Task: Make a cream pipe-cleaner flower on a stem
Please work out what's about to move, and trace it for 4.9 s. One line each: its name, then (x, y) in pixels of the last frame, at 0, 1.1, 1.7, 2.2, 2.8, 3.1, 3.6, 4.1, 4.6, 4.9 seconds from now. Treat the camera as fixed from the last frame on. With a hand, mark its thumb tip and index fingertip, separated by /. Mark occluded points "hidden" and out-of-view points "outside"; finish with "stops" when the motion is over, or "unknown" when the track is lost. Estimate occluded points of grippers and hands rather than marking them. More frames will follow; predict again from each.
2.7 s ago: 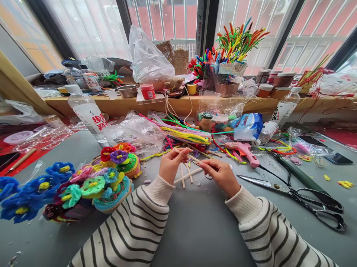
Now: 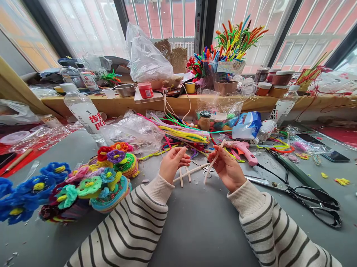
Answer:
cream pipe cleaner piece: (214, 159) (197, 158) (198, 161) (198, 155) (200, 155) (200, 156) (200, 158) (202, 156) (204, 163) (198, 173)
left hand: (187, 149)/(186, 152) (198, 164)/(197, 158) (198, 164)/(197, 161) (194, 157)/(191, 157) (193, 156)/(190, 157) (193, 157)/(190, 158) (192, 156)/(189, 158) (195, 161)/(194, 163) (203, 172)/(201, 176) (203, 169)/(204, 173)
right hand: (221, 149)/(216, 147) (203, 163)/(203, 163) (202, 163)/(201, 164) (203, 162)/(201, 151) (204, 163)/(205, 150) (205, 162)/(205, 153) (206, 162)/(206, 161) (209, 157)/(207, 158) (211, 154)/(206, 155) (204, 161)/(199, 162)

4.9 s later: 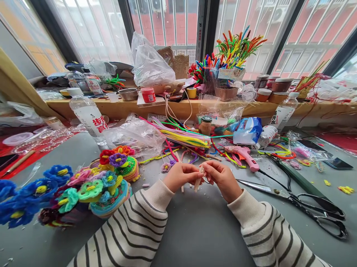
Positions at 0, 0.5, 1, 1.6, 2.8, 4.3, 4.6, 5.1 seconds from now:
cream pipe cleaner piece: (199, 178) (199, 182) (180, 155) (187, 166) (190, 167) (191, 172) stops
cream pipe cleaner piece: hidden hidden (188, 178) (199, 165) (202, 167) (202, 173) (203, 170) (205, 171)
left hand: (204, 174)/(205, 178) (206, 179)/(202, 181) (184, 156)/(187, 155) (198, 169)/(191, 175) (203, 170)/(198, 176) (206, 179)/(208, 186) (206, 180)/(208, 188) (208, 182)/(208, 190)
right hand: (205, 165)/(200, 167) (202, 167)/(199, 171) (203, 174)/(197, 171) (207, 165)/(204, 164) (206, 163)/(203, 164) (206, 165)/(209, 168) (210, 163)/(201, 161) (209, 163)/(203, 165)

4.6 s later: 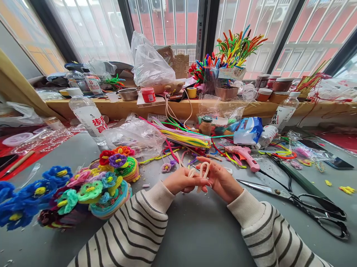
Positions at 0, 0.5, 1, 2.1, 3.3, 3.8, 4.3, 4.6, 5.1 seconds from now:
cream pipe cleaner piece: (191, 174) (192, 175) (191, 171) (193, 174) (202, 177) (200, 177) (201, 180) (200, 180) (193, 173)
cream pipe cleaner piece: (204, 171) (206, 172) (206, 170) (199, 170) (203, 177) (201, 177) (203, 181) (201, 180) (194, 173)
left hand: (207, 181)/(208, 189) (209, 183)/(209, 190) (207, 177)/(208, 184) (200, 166)/(198, 165) (206, 178)/(200, 176) (207, 177)/(204, 176) (207, 178)/(208, 184) (206, 176)/(208, 184) (198, 163)/(201, 178)
right hand: (210, 164)/(201, 161) (210, 164)/(204, 166) (213, 161)/(208, 160) (207, 166)/(203, 162) (203, 171)/(203, 169) (204, 170)/(200, 161) (206, 170)/(200, 166) (205, 170)/(199, 166) (203, 170)/(197, 162)

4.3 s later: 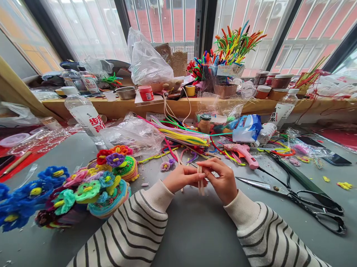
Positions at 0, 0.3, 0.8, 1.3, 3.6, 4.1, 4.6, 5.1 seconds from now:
cream pipe cleaner piece: (200, 179) (199, 178) (192, 172) (168, 149) (169, 150) (180, 155) stops
cream pipe cleaner piece: (202, 179) (200, 178) (193, 172) (170, 149) (170, 150) (182, 155) stops
cream pipe cleaner piece: (181, 188) (181, 188) (181, 188) (181, 188) (199, 158) (208, 161) (214, 157) (214, 158)
left hand: (205, 176)/(207, 182) (205, 174)/(206, 182) (197, 162)/(200, 176) (177, 149)/(181, 148) (179, 150)/(176, 142) (195, 162)/(190, 154) stops
right hand: (205, 168)/(198, 164) (204, 168)/(198, 164) (201, 168)/(196, 160) (195, 180)/(197, 181) (224, 155)/(222, 157) (226, 153)/(224, 155) (217, 154)/(212, 154) (217, 155)/(216, 153)

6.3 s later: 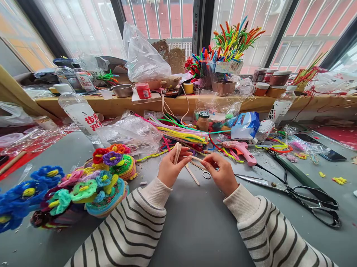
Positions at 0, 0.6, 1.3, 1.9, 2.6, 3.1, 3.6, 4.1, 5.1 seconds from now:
cream pipe cleaner piece: (177, 152) (172, 151) (171, 152) (170, 151) (186, 157) (193, 165) (194, 162) (194, 160) (198, 168)
cream pipe cleaner piece: (179, 152) (174, 151) (173, 152) (172, 151) (188, 157) (195, 165) (195, 162) (195, 161) (199, 168)
cream pipe cleaner piece: (197, 159) (198, 157) (194, 160) (194, 159) (199, 168) (198, 169) (198, 163) (196, 161) (201, 169)
left hand: (192, 158)/(189, 151) (188, 156)/(184, 151) (188, 156)/(182, 151) (187, 155)/(180, 150) (201, 167)/(197, 161) (205, 171)/(205, 170) (203, 168)/(203, 171) (202, 167)/(205, 168) (202, 169)/(205, 179)
right hand: (203, 162)/(204, 165) (199, 167)/(202, 155) (201, 165)/(197, 164) (203, 163)/(199, 164) (204, 164)/(198, 164) (202, 164)/(200, 161) (203, 165)/(201, 159) (201, 167)/(197, 153) (202, 170)/(192, 167)

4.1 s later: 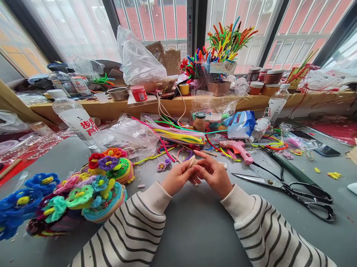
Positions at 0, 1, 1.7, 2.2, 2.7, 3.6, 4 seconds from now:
cream pipe cleaner piece: (191, 162) (195, 170) (193, 173) (197, 165) (164, 145) (163, 145) (167, 146)
cream pipe cleaner piece: (192, 162) (196, 170) (194, 173) (198, 165) (166, 145) (164, 145) (168, 146)
cream pipe cleaner piece: (193, 162) (198, 169) (196, 173) (200, 165) (167, 145) (165, 145) (170, 146)
cream pipe cleaner piece: hidden hidden hidden hidden (187, 172) (196, 149) (197, 147)
left hand: (199, 168)/(202, 168) (198, 170)/(202, 179) (199, 172)/(203, 181) (201, 171)/(203, 181) (171, 149)/(176, 152) (170, 148)/(174, 154) (173, 149)/(177, 154)
right hand: (197, 168)/(194, 154) (198, 171)/(189, 169) (199, 171)/(191, 169) (201, 165)/(196, 163) (193, 180)/(196, 175) (207, 157)/(203, 155) (209, 157)/(208, 154)

